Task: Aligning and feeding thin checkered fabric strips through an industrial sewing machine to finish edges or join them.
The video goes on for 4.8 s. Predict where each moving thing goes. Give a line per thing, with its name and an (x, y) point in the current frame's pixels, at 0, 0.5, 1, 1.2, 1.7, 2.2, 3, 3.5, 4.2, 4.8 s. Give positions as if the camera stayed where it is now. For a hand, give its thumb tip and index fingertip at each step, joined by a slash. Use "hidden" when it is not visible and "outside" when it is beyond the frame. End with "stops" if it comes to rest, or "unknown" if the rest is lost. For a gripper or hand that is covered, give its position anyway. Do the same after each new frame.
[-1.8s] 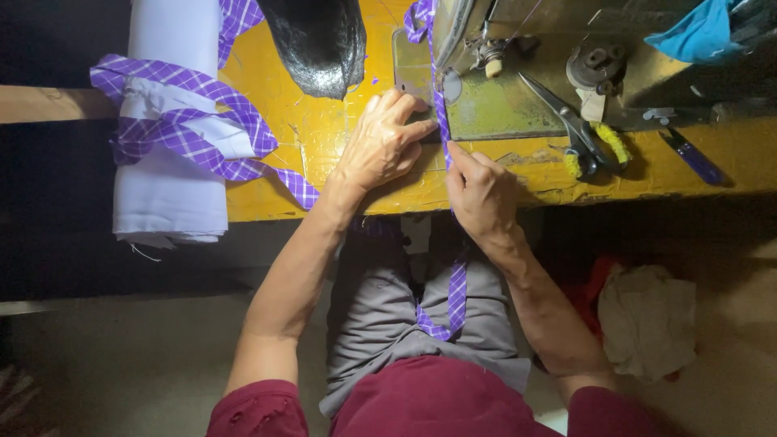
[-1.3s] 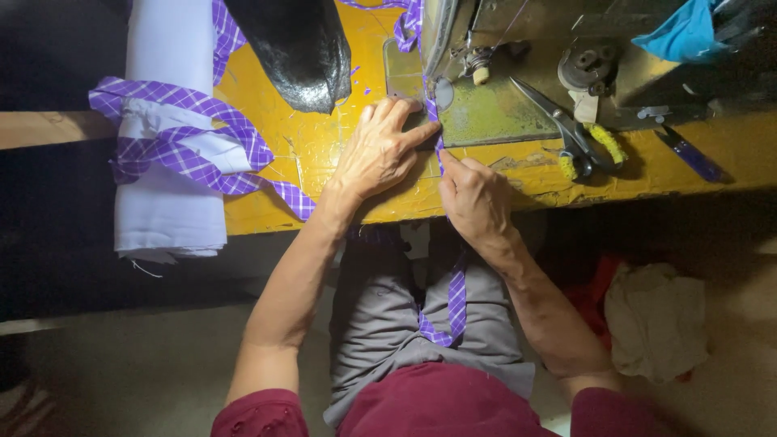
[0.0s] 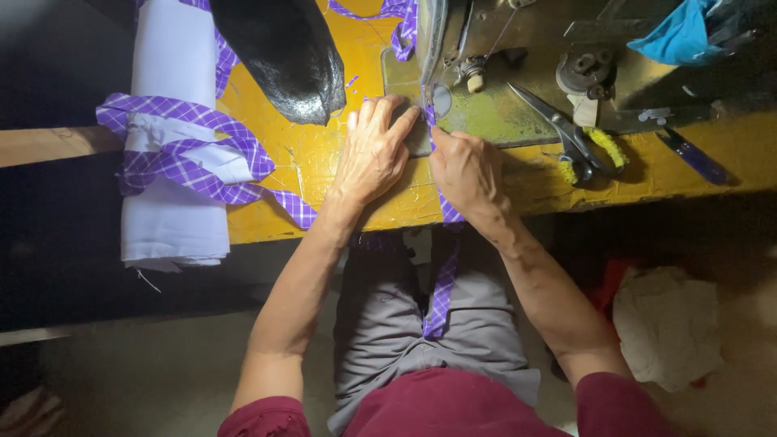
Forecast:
left hand: (395, 139)/(417, 112) (393, 143)/(417, 128) (405, 151)/(424, 146) (406, 152)/(423, 146) (399, 146)/(434, 135) (392, 139)/(428, 124) (394, 134)/(414, 130) (400, 144)/(421, 142) (399, 146)/(432, 134) (392, 139)/(426, 122)
right hand: (445, 147)/(433, 131) (436, 153)/(434, 135) (446, 171)/(440, 150) (447, 170)/(437, 150) (449, 169)/(438, 150) (448, 160)/(438, 140) (438, 146)/(431, 127) (446, 172)/(440, 152) (448, 174)/(439, 151) (443, 165)/(436, 141)

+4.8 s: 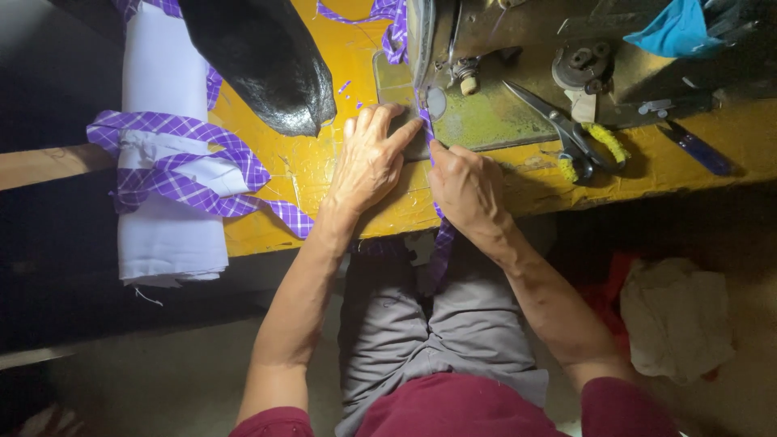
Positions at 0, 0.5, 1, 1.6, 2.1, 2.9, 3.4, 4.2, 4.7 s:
purple checkered fabric strip: (429, 131) (425, 125) (428, 149) (430, 143) (430, 138) (425, 133) (432, 139) (440, 145) (442, 143)
left hand: (387, 145)/(420, 126) (384, 142)/(407, 119) (398, 151)/(414, 150) (397, 154)/(419, 145) (393, 153)/(426, 136) (382, 142)/(405, 110) (383, 144)/(402, 115) (401, 160)/(429, 148) (403, 162)/(432, 145)
right hand: (440, 168)/(432, 145) (438, 142)/(428, 130) (440, 176)/(437, 152) (445, 173)/(433, 153) (443, 171)/(432, 151) (435, 143)/(420, 136) (437, 160)/(440, 150) (450, 156)/(444, 137) (451, 154)/(446, 136)

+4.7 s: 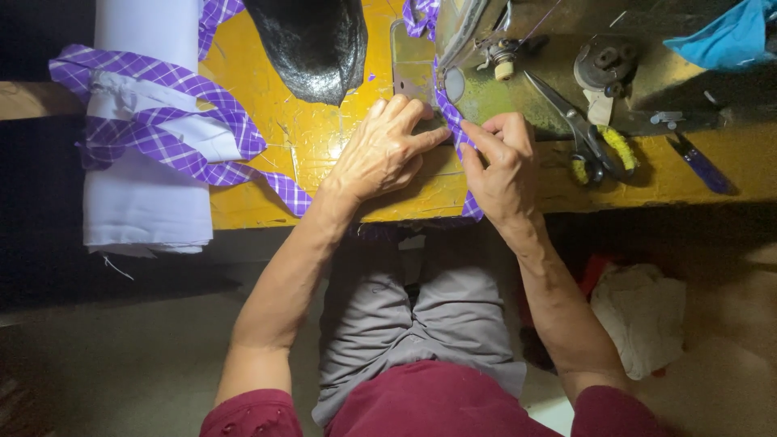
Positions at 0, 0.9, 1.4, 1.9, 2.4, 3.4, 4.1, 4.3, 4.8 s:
left hand: (416, 147)/(449, 132) (418, 146)/(462, 117) (421, 148)/(458, 125) (419, 148)/(457, 126) (416, 148)/(456, 127) stops
right hand: (467, 144)/(464, 124) (468, 146)/(466, 123) (466, 146)/(466, 122) (467, 145)/(461, 118) (466, 146)/(463, 129) (479, 137)/(466, 135) (461, 126)/(463, 118) (466, 124)/(467, 121) (470, 119)/(465, 112)

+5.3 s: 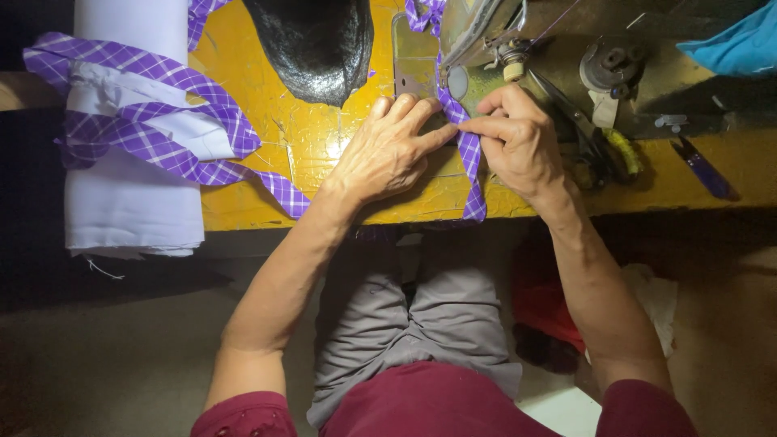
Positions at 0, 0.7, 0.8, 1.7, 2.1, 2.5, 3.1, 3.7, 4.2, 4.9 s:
left hand: (420, 149)/(455, 127) (418, 148)/(454, 125) (419, 148)/(454, 125) (447, 127)/(449, 122) (460, 109)/(451, 112) (460, 113)/(446, 113) (455, 112)/(444, 112) (453, 112)/(445, 116) (457, 114)/(449, 117) (451, 116)/(450, 109)
right hand: (484, 124)/(465, 128) (486, 132)/(465, 118) (490, 133)/(467, 123) (490, 142)/(468, 133) (499, 137)/(467, 129) (489, 118)/(481, 117) (476, 115)/(472, 115) (482, 119)/(474, 109) (473, 117)/(472, 115) (469, 115)/(474, 112)

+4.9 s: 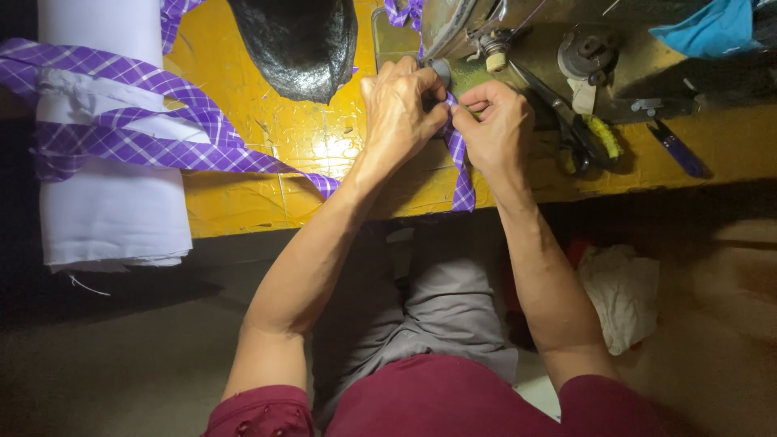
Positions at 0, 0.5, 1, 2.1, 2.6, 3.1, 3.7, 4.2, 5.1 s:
purple checkered fabric strip: (454, 131) (453, 129) (457, 131) (448, 126) (439, 126) (436, 115) (436, 106) (436, 100) (432, 92)
left hand: (439, 109)/(437, 102) (443, 105)/(432, 98) (445, 106)/(436, 98) (439, 111)/(428, 102) (424, 111)/(419, 99) (423, 112)/(425, 120) (416, 128)/(436, 119) (410, 116)/(434, 114) (383, 103)/(409, 76)
right hand: (456, 107)/(461, 103) (456, 106)/(460, 105) (461, 147)/(478, 162) (450, 134)/(459, 134) (450, 142)/(447, 127) (458, 136)/(443, 127) (458, 149)/(442, 128) (454, 152)/(440, 132) (449, 122)/(434, 101)

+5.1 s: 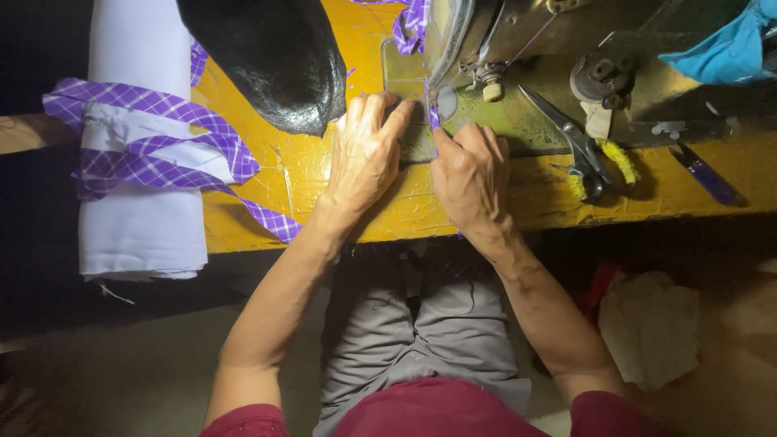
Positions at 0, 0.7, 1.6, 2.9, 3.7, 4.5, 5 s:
purple checkered fabric strip: (435, 120) (432, 126) (438, 134) (433, 121) (444, 153) (445, 142) (439, 137)
left hand: (388, 130)/(411, 105) (387, 135)/(410, 119) (412, 152)/(435, 139) (404, 144)/(425, 117) (416, 157)/(434, 147) (415, 160)/(442, 130) (410, 152)/(435, 124)
right hand: (450, 149)/(436, 129) (446, 135)/(436, 121) (458, 179)/(447, 159) (449, 150)/(435, 134) (468, 196)/(456, 172) (462, 200)/(452, 170) (455, 187)/(443, 156)

